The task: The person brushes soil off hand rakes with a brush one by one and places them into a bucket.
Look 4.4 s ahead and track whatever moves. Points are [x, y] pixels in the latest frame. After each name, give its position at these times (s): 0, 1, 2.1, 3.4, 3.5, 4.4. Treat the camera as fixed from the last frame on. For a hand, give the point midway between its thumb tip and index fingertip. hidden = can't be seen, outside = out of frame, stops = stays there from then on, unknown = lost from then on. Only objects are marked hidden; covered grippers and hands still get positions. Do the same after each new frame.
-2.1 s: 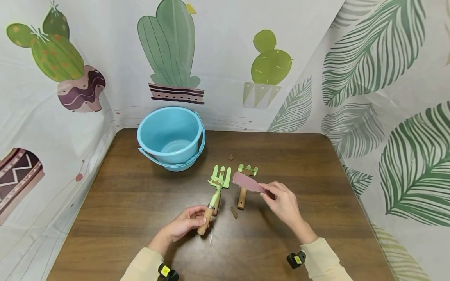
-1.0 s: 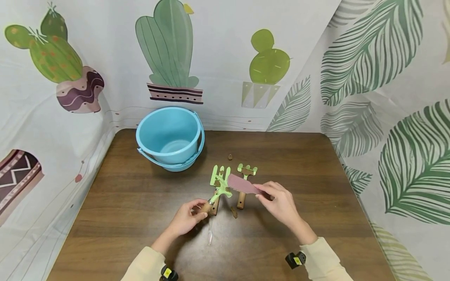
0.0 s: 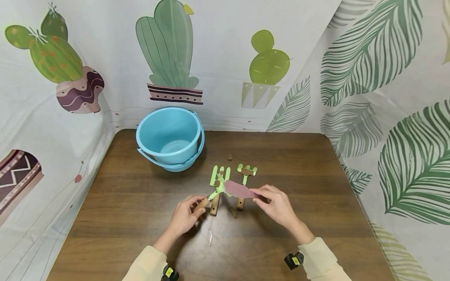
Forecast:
pink cleaning brush: [245, 193] [249, 193] [246, 193] [254, 190] [254, 190] [257, 194]
green three-claw hand rake with wooden handle: [210, 199] [209, 198] [210, 198] [207, 195] [207, 194] [198, 185]
left hand: [207, 205] [206, 204] [206, 205] [204, 203] [203, 202] [194, 192]
right hand: [254, 197] [256, 198] [253, 198] [263, 196] [263, 197] [266, 200]

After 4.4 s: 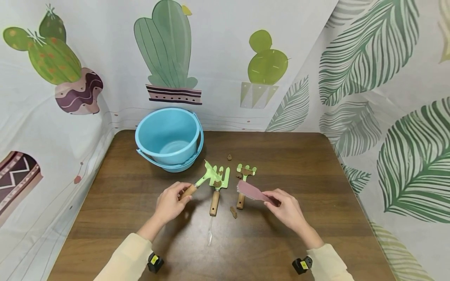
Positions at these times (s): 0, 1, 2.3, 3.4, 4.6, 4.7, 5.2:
pink cleaning brush: [257, 194] [263, 191] [265, 192] [266, 194] [267, 197] stops
green three-claw hand rake with wooden handle: [197, 185] [190, 177] [178, 152] [170, 135] [164, 139] [164, 139] [168, 143]
left hand: [193, 192] [181, 182] [164, 156] [160, 138] stops
right hand: [265, 200] [272, 198] [274, 198] [277, 200] [276, 203] stops

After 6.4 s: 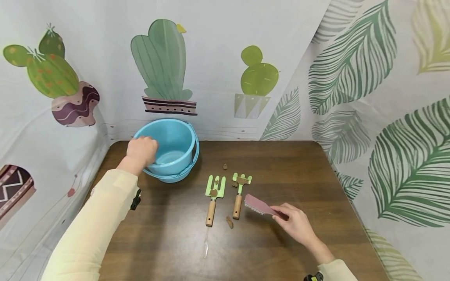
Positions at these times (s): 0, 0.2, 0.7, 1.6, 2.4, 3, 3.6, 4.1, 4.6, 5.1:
left hand: [154, 154] [153, 148] [155, 149] [167, 154] [179, 168] [188, 183] [195, 195] [202, 199] [209, 203] [211, 206]

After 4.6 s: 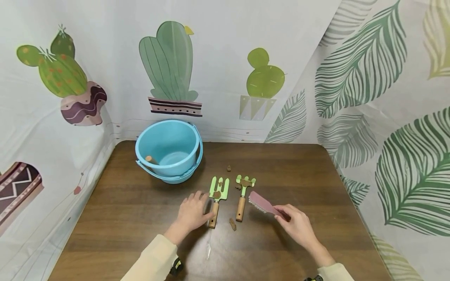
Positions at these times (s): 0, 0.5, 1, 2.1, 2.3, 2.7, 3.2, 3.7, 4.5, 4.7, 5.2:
pink cleaning brush: [267, 207] [267, 207] [266, 208] [266, 209] [266, 209] [266, 209] [266, 210] [267, 209] [265, 204] [264, 203] [257, 201]
green garden hand fork with wooden handle: [217, 202] [217, 202] [217, 202] [214, 200] [212, 200] [209, 199] [208, 198] [208, 198] [207, 197] [206, 198] [206, 202]
left hand: [213, 205] [215, 208] [215, 211] [213, 212] [210, 210] [207, 207] [203, 206] [203, 204] [199, 203] [198, 204] [196, 206]
right hand: [277, 214] [276, 214] [275, 215] [276, 216] [276, 217] [276, 216] [275, 217] [276, 217] [274, 211] [272, 210] [266, 208]

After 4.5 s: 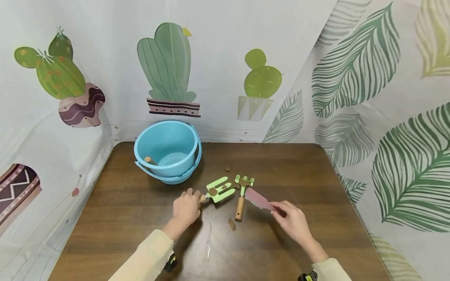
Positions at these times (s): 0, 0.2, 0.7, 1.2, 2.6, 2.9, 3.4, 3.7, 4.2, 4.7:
pink cleaning brush: [264, 203] [262, 203] [256, 201] [249, 200] [235, 203] [237, 204] [242, 203] [238, 201] [234, 204] [236, 204]
green garden hand fork with wooden handle: [206, 197] [205, 198] [205, 201] [208, 205] stops
left hand: [198, 204] [197, 204] [195, 206] [198, 208] [204, 211] stops
right hand: [273, 210] [271, 209] [265, 207] [258, 206] [246, 206] [249, 207] [253, 206] [249, 205] stops

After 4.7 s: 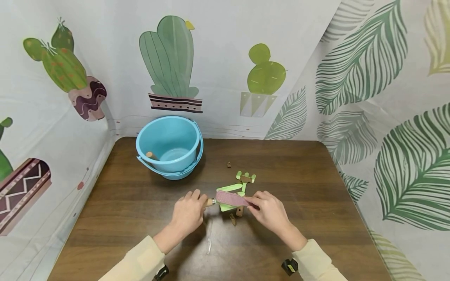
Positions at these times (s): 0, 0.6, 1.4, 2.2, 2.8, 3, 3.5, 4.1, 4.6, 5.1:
pink cleaning brush: [238, 201] [244, 200] [250, 194] [242, 198] [250, 196] [252, 196] [258, 195] [257, 192] stops
green garden hand fork with wooden handle: [213, 201] [211, 201] [209, 200] [210, 200] [206, 200] [206, 200] [204, 200] [202, 201] [202, 200] [206, 200]
left hand: [204, 205] [201, 205] [200, 205] [201, 205] [197, 205] [196, 205] [194, 206] [192, 207] [196, 209] [202, 208]
right hand: [248, 203] [256, 203] [262, 199] [254, 202] [263, 200] [265, 200] [269, 200] [269, 197] stops

